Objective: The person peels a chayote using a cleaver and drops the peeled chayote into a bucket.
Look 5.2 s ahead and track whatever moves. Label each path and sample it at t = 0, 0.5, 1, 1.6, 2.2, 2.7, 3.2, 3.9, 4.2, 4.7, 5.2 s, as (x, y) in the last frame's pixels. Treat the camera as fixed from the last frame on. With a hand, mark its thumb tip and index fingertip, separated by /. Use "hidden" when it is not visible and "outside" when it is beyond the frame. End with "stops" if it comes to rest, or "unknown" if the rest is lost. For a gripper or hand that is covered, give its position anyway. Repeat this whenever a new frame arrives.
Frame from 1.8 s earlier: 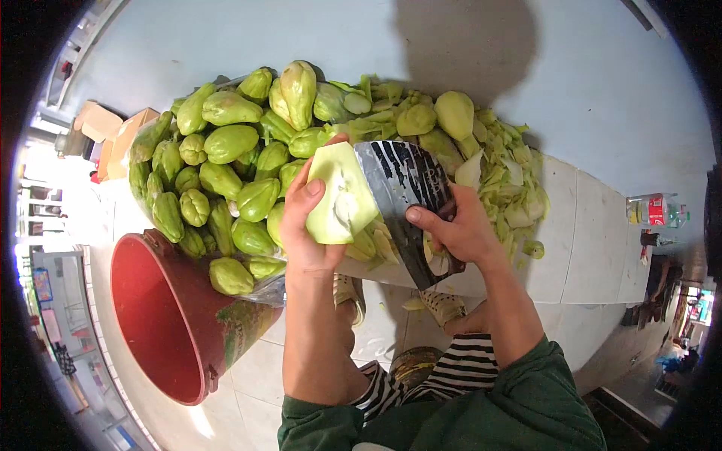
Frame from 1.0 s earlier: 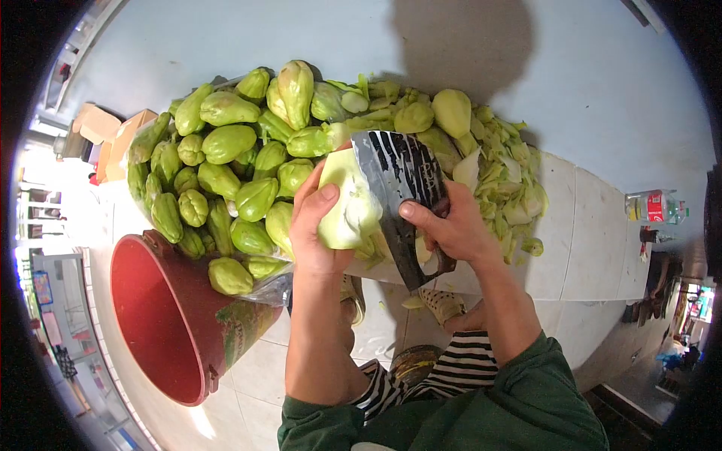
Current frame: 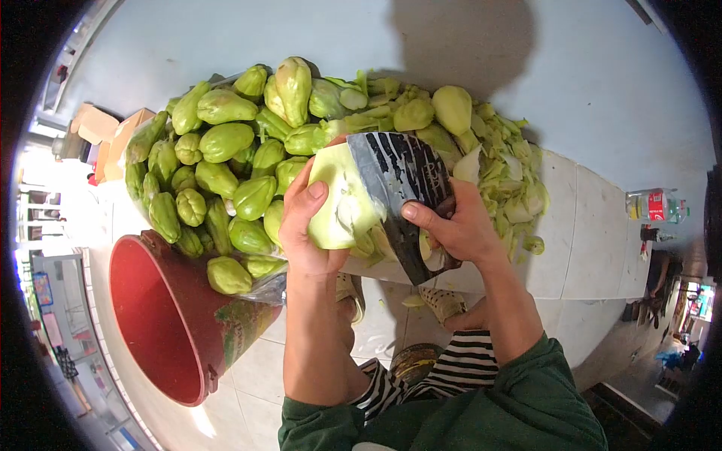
peeled chayote half: (340, 197) (345, 194) (360, 201) (354, 197) (373, 200) (367, 185) (333, 174) (311, 187) (314, 188) (317, 187) (358, 194)
black steel cleaver: (402, 189) (401, 187) (404, 176) (397, 181) (413, 166) (413, 162) (426, 163) (440, 151) stops
left hand: (315, 187)/(343, 143) (326, 184)/(346, 143) (343, 187)/(362, 146) (335, 186)/(354, 145) (368, 184)/(380, 147) (395, 186)/(366, 140) (363, 171)/(324, 134) (251, 177)/(305, 125) (259, 177)/(309, 128) (267, 174)/(311, 129) (336, 173)/(367, 141)
right hand: (406, 209)/(413, 206) (402, 209)/(411, 208) (403, 201)/(411, 201) (394, 204)/(402, 205) (393, 214)/(403, 195) (391, 209)/(405, 189) (396, 206)/(412, 190) (416, 185)/(432, 182) (412, 194)/(434, 186) (413, 193)/(444, 180) (416, 192)/(444, 182)

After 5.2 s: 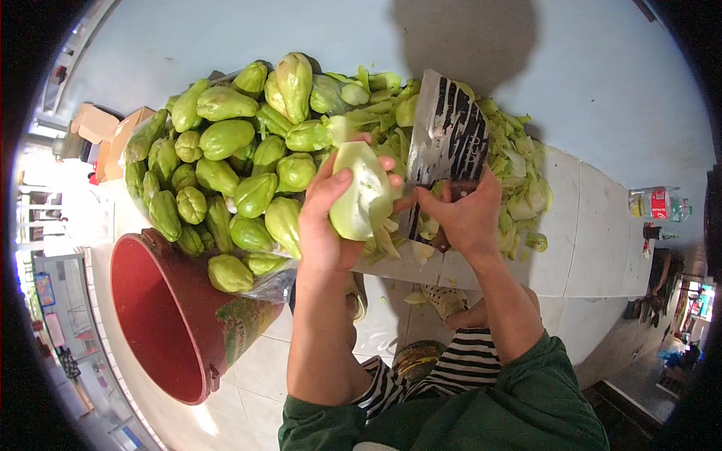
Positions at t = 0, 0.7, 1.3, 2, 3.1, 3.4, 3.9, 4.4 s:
peeled chayote half: (360, 192) (304, 186) (290, 189) (293, 189) (334, 183) (343, 179) (350, 177) (354, 179)
black steel cleaver: (447, 144) (362, 217) (347, 258) (350, 258) (354, 246) (353, 234) (349, 225) (351, 212)
left hand: (337, 170)/(369, 137) (263, 177)/(283, 138) (235, 201)/(249, 150) (237, 199)/(254, 149) (290, 188)/(299, 147) (297, 187)/(306, 146) (303, 180)/(315, 143) (306, 179)/(320, 147)
right hand: (419, 189)/(447, 179) (393, 252)/(401, 229) (389, 286)/(387, 262) (388, 285)/(391, 261) (383, 282)/(388, 250) (386, 276)/(391, 248) (386, 271)/(394, 248) (386, 268)/(395, 243)

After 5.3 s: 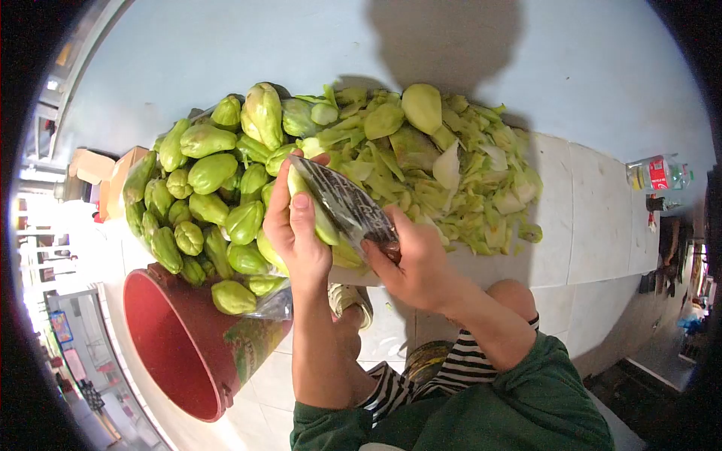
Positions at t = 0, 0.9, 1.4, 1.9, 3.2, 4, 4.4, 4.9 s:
peeled chayote half: (312, 205) (305, 205) (262, 213) (272, 209) (295, 223) (280, 213) (307, 204) (311, 200)
black steel cleaver: (347, 205) (383, 187) (324, 253) (321, 244) (363, 219) (374, 199) (381, 190) (377, 190)
left hand: (296, 192)/(296, 157) (261, 189)/(302, 154) (224, 225)/(235, 179) (240, 224)/(248, 179) (255, 207)/(310, 162) (230, 207)/(272, 157) (351, 220)/(310, 159) (369, 211)/(310, 155)
right hand: (367, 245)/(376, 223) (389, 228)/(394, 208) (362, 286)/(362, 267) (360, 279)/(360, 263) (376, 243)/(381, 235) (386, 234)/(389, 222) (389, 228)/(396, 218) (389, 230)/(393, 215)

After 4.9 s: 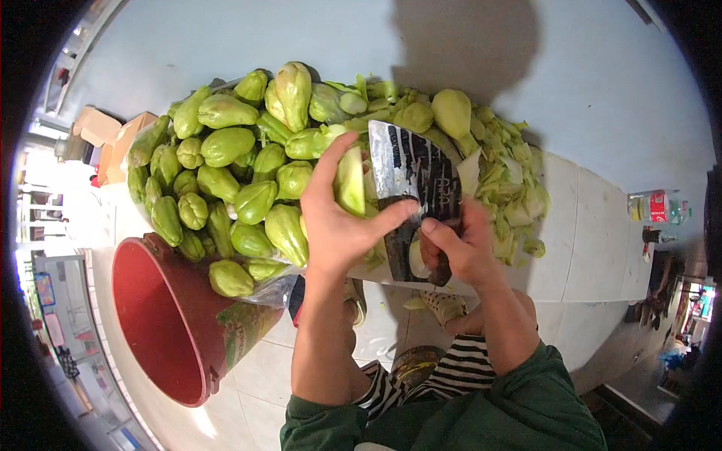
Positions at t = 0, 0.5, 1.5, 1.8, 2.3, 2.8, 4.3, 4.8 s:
peeled chayote half: (351, 183) (308, 176) (318, 176) (299, 191) (304, 201) (328, 184) (341, 201) (345, 194)
black steel cleaver: (414, 183) (428, 179) (418, 187) (422, 185) (415, 188) (402, 209) (406, 202) (422, 185)
left hand: (408, 202)/(357, 137) (362, 180)/(307, 138) (363, 182)/(315, 134) (226, 178)/(297, 130) (244, 189)/(307, 136) (318, 192)/(330, 145) (364, 213)/(364, 167) (365, 207)/(354, 151)
right hand: (423, 223)/(426, 210) (435, 215)/(440, 208) (430, 214)/(432, 218) (432, 212)/(435, 214) (425, 215)/(429, 213) (417, 235)/(435, 221) (431, 230)/(435, 206) (441, 220)/(451, 193)

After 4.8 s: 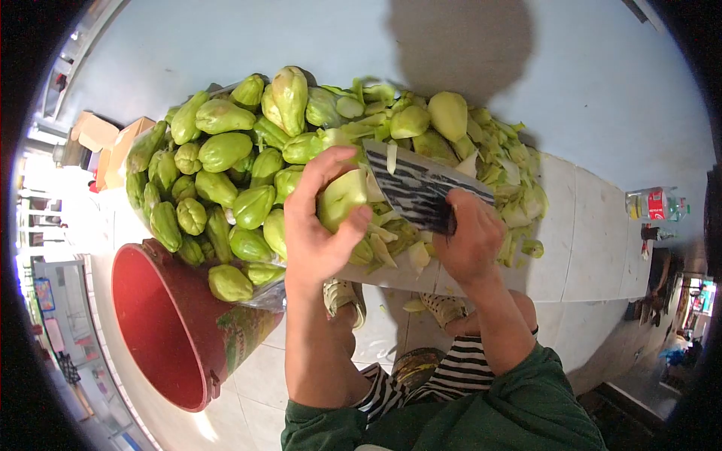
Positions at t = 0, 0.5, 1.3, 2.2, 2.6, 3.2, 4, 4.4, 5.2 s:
peeled chayote half: (343, 200) (363, 204) (351, 204) (362, 205) (345, 215) (371, 218) (333, 190) (304, 205) (307, 191)
black steel cleaver: (420, 188) (429, 196) (441, 208) (405, 246) (415, 217) (437, 188) (434, 190) (425, 189) (411, 194)
left hand: (362, 212)/(351, 157) (374, 218)/(382, 159) (360, 221)/(356, 160) (390, 224)/(378, 178) (363, 229)/(368, 177) (381, 231)/(386, 176) (354, 203)/(340, 156) (260, 198)/(293, 151) (261, 169)/(292, 144)
right hand: (438, 223)/(449, 196) (445, 225)/(449, 200) (467, 252)/(477, 224) (433, 266)/(442, 243) (436, 242)/(446, 217) (456, 219)/(463, 191) (458, 223)/(466, 197) (446, 220)/(452, 202) (435, 221)/(444, 209)

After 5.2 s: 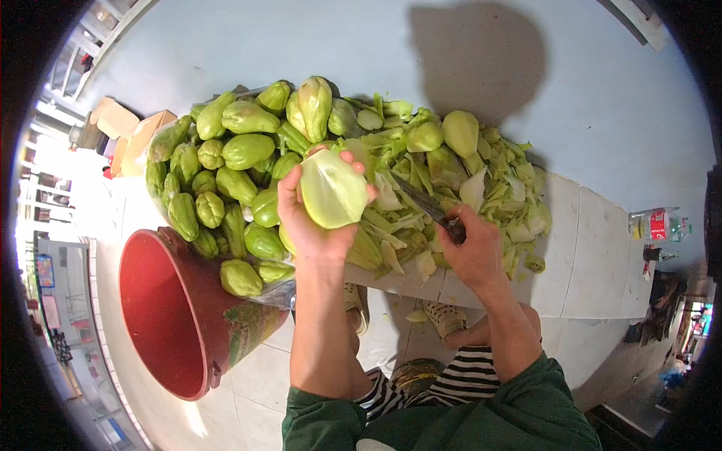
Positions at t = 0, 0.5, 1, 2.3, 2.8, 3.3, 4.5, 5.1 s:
peeled chayote half: (333, 189) (335, 161) (345, 145) (338, 154) (331, 159) (333, 160) (352, 205) (353, 209)
black steel cleaver: (423, 202) (423, 203) (419, 207) (413, 215) (411, 216) (411, 217) stops
left hand: (293, 166)/(322, 147) (300, 162)/(321, 148) (332, 163)/(332, 140) (314, 163)/(322, 146) (301, 166)/(317, 155) (294, 169)/(313, 159) (312, 183)/(355, 167) (302, 189)/(356, 168)
right hand: (443, 228)/(453, 217) (442, 229)/(452, 220) (440, 232)/(450, 223) (433, 239)/(445, 228) stops

